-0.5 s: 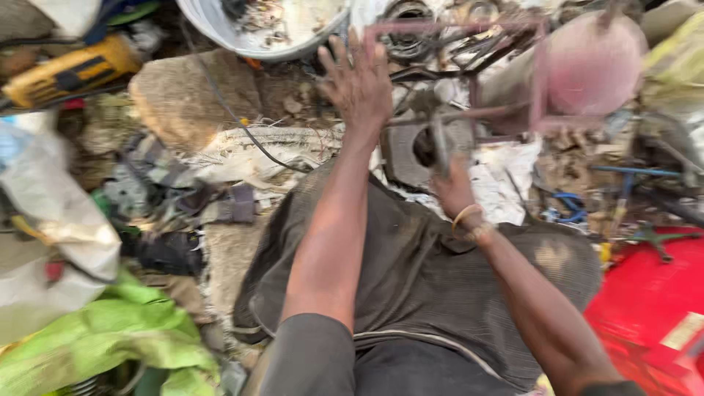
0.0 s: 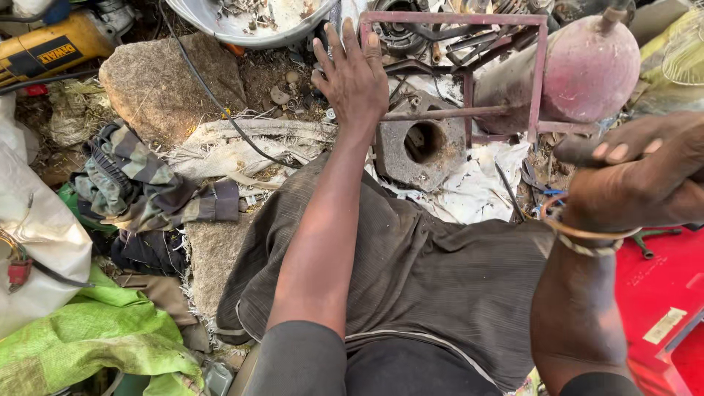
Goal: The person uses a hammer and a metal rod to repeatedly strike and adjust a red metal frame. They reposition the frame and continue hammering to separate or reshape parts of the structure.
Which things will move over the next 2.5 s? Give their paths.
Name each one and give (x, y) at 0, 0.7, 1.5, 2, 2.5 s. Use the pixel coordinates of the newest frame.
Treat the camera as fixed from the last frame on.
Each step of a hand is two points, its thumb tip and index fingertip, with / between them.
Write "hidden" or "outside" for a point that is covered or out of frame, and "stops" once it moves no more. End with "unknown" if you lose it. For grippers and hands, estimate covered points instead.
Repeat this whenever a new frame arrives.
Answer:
metal hammer: (627, 152) (628, 151) (443, 128) (427, 151) (575, 176)
left hand: (374, 43)/(345, 20) (373, 37)/(337, 9) (375, 39)/outside (375, 37)/(360, 0) (376, 43)/(361, 10)
right hand: (637, 150)/(651, 140) (507, 133)/(516, 135) (430, 177)/(435, 178) (426, 174)/(434, 172) (464, 157)/(471, 161)

